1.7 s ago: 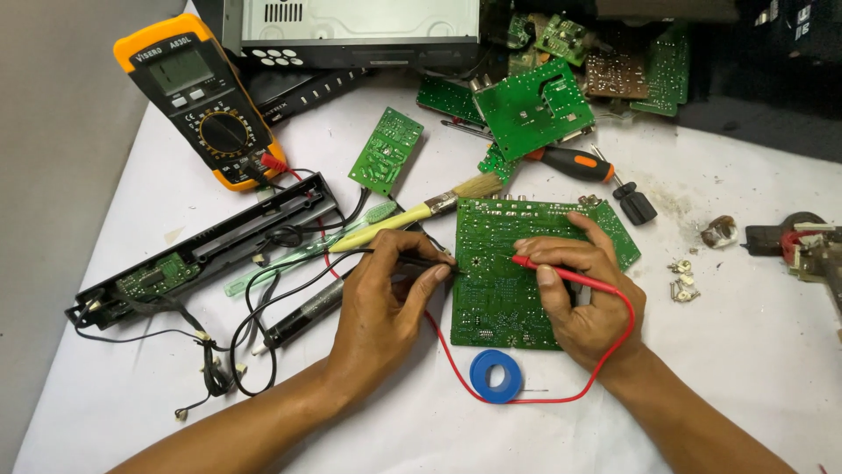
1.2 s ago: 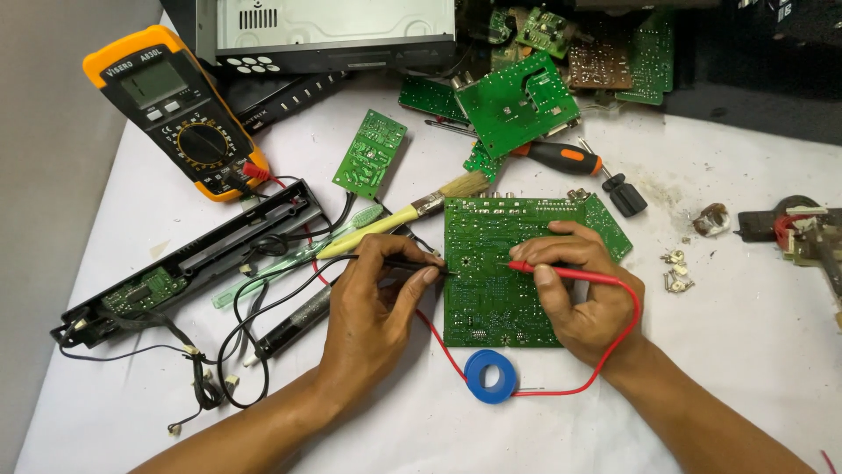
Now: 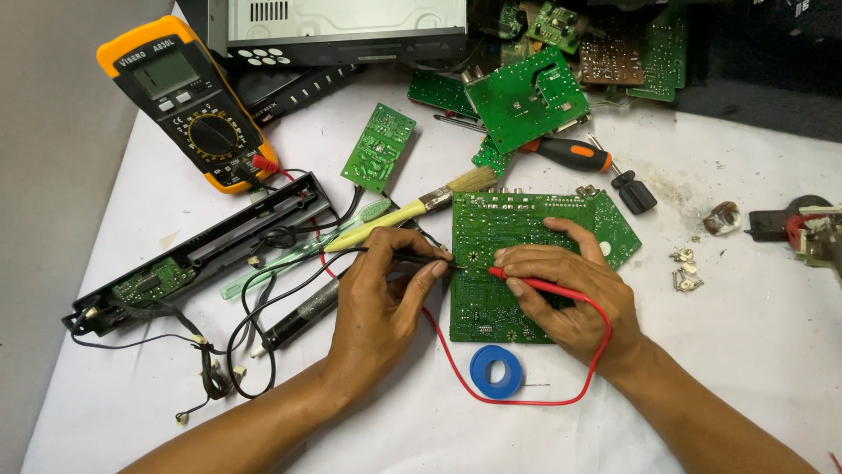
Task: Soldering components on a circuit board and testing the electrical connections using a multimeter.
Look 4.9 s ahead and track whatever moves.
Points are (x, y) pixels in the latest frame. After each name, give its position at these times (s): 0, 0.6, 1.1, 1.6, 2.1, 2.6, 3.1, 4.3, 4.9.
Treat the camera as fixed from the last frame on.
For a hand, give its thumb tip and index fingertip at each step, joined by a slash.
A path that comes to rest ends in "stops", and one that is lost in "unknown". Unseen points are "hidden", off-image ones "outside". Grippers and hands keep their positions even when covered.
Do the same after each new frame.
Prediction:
red multimeter probe: (533, 282) (532, 284) (564, 268) (557, 282) (561, 282) (562, 281) (560, 268) (565, 276) (564, 266)
right hand: (509, 280)/(506, 276) (506, 281)/(505, 279) (546, 255)/(545, 258) (535, 275)/(535, 272) (539, 273)/(536, 268) (540, 272)/(534, 266) (536, 262)/(536, 254) (545, 264)/(540, 255) (543, 256)/(545, 250)

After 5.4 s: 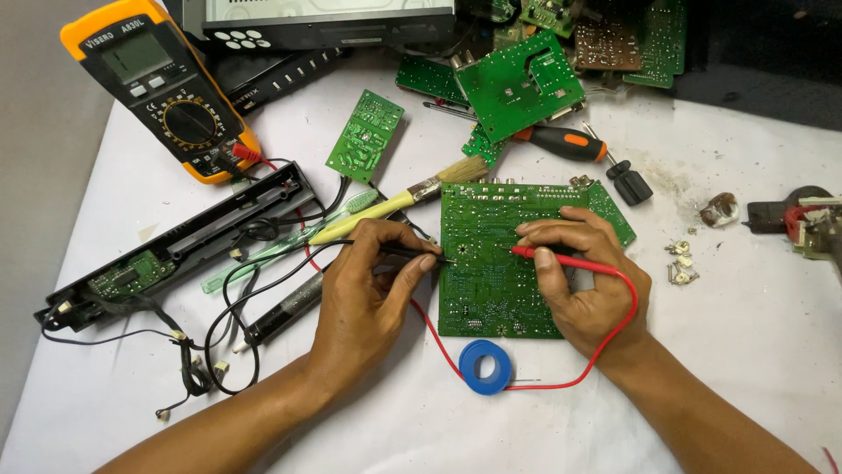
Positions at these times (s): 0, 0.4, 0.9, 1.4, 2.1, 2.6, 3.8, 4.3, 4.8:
red multimeter probe: (559, 258) (566, 262) (572, 265) (578, 257) (572, 254) (579, 255) (579, 255) (587, 253) (586, 253)
right hand: (540, 247)/(539, 240) (549, 249)/(546, 240) (553, 252)/(547, 241) (558, 242)/(556, 231) (551, 240)/(549, 233) (558, 240)/(557, 231) (558, 240)/(557, 231) (568, 239)/(568, 224) (567, 238)/(566, 226)

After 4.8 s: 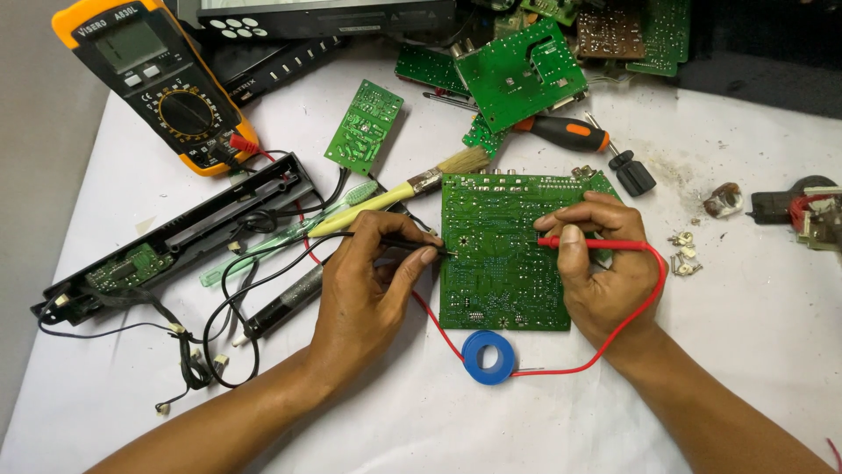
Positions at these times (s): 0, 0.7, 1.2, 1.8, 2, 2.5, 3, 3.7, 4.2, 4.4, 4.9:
red multimeter probe: (588, 244) (587, 242) (586, 241) (587, 240) (587, 241) (590, 241) (588, 240) (589, 236) (616, 263) (604, 267) (596, 274)
right hand: (569, 229)/(568, 217) (570, 227)/(566, 216) (569, 226)/(566, 215) (570, 227)/(567, 214) (569, 226)/(568, 214) (574, 224)/(570, 213) (571, 224)/(567, 214) (567, 224)/(566, 211) (594, 255)/(590, 243) (583, 259)/(596, 248) (569, 270)/(576, 256)

